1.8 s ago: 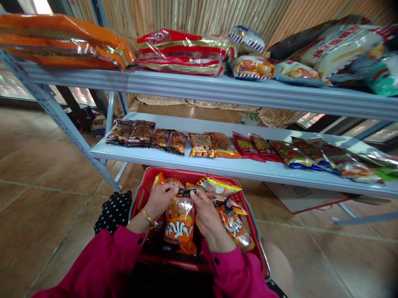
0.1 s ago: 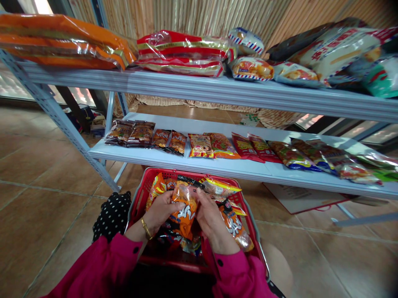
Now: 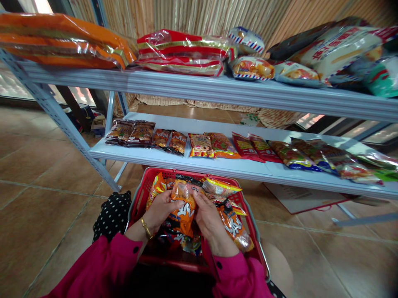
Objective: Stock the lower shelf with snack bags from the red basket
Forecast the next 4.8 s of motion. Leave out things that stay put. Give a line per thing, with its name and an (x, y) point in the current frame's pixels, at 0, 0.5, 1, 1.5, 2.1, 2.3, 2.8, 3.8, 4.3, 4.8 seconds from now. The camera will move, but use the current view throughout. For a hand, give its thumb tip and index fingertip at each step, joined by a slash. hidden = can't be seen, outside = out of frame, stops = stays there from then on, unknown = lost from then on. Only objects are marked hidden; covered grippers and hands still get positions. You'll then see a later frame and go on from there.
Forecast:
orange and black snack bag: (183, 206) (186, 203) (184, 197) (175, 187) (182, 181) (181, 180) (173, 168) (161, 134) stops
left hand: (187, 204)/(186, 194) (186, 204)/(186, 194) (182, 198)/(184, 195) (173, 188)/(176, 185) (175, 196)/(174, 188) (174, 193)/(174, 186) (168, 179)/(168, 173) (155, 140)/(150, 141) (154, 146)/(148, 147) (155, 186)/(156, 186)
right hand: (194, 191)/(192, 191) (196, 190)/(195, 188) (195, 191)/(192, 188) (181, 203)/(182, 196) (189, 195)/(191, 191) (187, 193)/(189, 189) (181, 180)/(183, 175) (168, 141)/(170, 139) (171, 147)/(173, 144) (184, 190)/(182, 185)

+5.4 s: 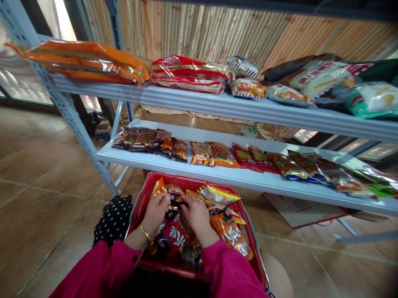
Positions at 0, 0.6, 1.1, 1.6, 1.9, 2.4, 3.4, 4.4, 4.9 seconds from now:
orange and black snack bag: (175, 195) (175, 196) (178, 195) (180, 193) (187, 200) (189, 204) (191, 197) (182, 224) (182, 226)
left hand: (173, 196)/(172, 197) (170, 194)/(170, 198) (172, 196)/(172, 198) (170, 191)/(174, 194) (158, 185)/(175, 189) (176, 200)/(179, 195) (178, 201)/(180, 198) (181, 191)/(180, 197) (179, 190)/(179, 195)
right hand: (184, 206)/(181, 197) (185, 203)/(182, 202) (192, 200)/(188, 198) (203, 199)/(199, 196) (210, 199)/(207, 198) (214, 194)/(210, 189) (218, 191)/(210, 193) (192, 196)/(191, 198) (192, 194)/(193, 196)

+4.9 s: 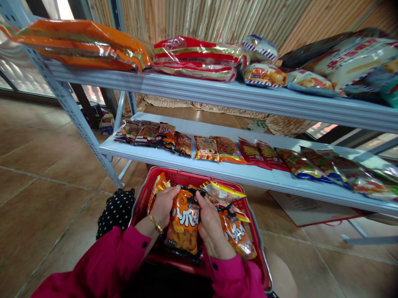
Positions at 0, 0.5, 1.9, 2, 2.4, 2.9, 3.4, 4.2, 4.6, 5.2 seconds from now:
orange and black snack bag: (185, 221) (185, 221) (190, 211) (193, 208) (190, 202) (189, 200) (190, 202) (185, 187) (180, 183) (181, 184)
right hand: (196, 191)/(196, 193) (200, 191)/(196, 193) (204, 185)/(202, 186) (208, 182)/(204, 184) (202, 185)/(195, 184) (200, 185)/(196, 188) (196, 184)/(196, 186) (193, 191)/(189, 190) (188, 200)/(187, 196) (189, 209)/(189, 197)

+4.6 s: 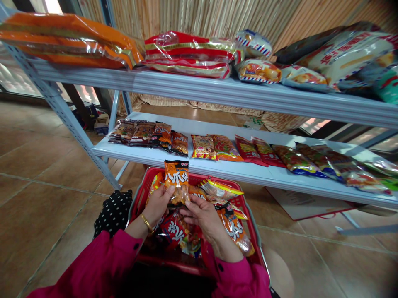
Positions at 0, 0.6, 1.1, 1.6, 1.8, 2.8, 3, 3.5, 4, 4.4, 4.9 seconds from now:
orange and black snack bag: (177, 184) (177, 185) (184, 186) (190, 184) (188, 185) (190, 184) (189, 182) (184, 184) (185, 191) stops
left hand: (176, 186)/(176, 195) (175, 187)/(175, 196) (179, 192)/(180, 194) (182, 202)/(180, 196) (181, 203)/(179, 196) (180, 203)/(177, 192) (180, 202)/(176, 191) (180, 194)/(181, 192) (182, 200)/(183, 194) (180, 193)/(181, 195) (179, 193)/(181, 193)
right hand: (184, 201)/(184, 197) (186, 210)/(186, 197) (187, 202)/(188, 194) (188, 202)/(191, 191) (188, 204)/(192, 191) (192, 203)/(197, 191) (195, 199)/(198, 190) (192, 202)/(193, 191) (192, 198)/(189, 194) (191, 200)/(188, 197) (193, 196)/(190, 191)

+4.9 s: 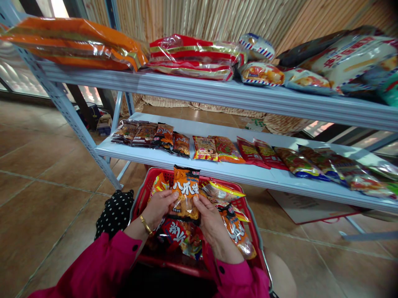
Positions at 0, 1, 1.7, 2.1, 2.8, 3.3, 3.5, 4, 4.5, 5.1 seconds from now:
orange and black snack bag: (185, 193) (188, 189) (188, 176) (188, 173) (188, 149) (182, 135) stops
left hand: (181, 193)/(183, 194) (186, 197)/(187, 194) (184, 190)/(179, 185) (184, 191)/(181, 182) (178, 164)/(176, 161) (170, 166)/(169, 164) (165, 164)/(164, 164) (163, 170)/(160, 170) (169, 189)/(172, 184) (173, 204)/(178, 196)
right hand: (195, 197)/(192, 192) (196, 193)/(194, 190) (195, 193)/(195, 189) (196, 192)/(198, 185) (194, 164)/(198, 162) (188, 144)/(192, 142) (187, 142)/(190, 142) (189, 143)/(192, 141) (195, 184)/(195, 181) (200, 227)/(193, 201)

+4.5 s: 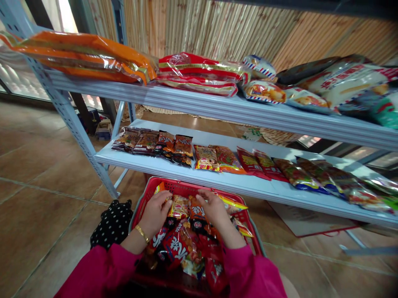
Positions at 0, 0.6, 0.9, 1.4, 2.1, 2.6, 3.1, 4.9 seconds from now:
orange and black snack bag: (198, 210) (200, 212) (200, 212) (196, 211) (194, 208) (193, 209) (197, 219) (194, 217)
left hand: (171, 201)/(174, 196) (174, 218)/(180, 208) (178, 216)/(182, 206) (191, 206)/(192, 209) (195, 213)/(194, 207) (186, 214)/(189, 202) (180, 220)/(189, 207) (175, 198)/(174, 202)
right hand: (198, 196)/(197, 192) (202, 243)/(195, 214) (204, 235)/(197, 213) (197, 225)/(194, 209) (189, 223)/(187, 205) (199, 213)/(199, 203) (218, 204)/(215, 201) (217, 209)/(207, 208)

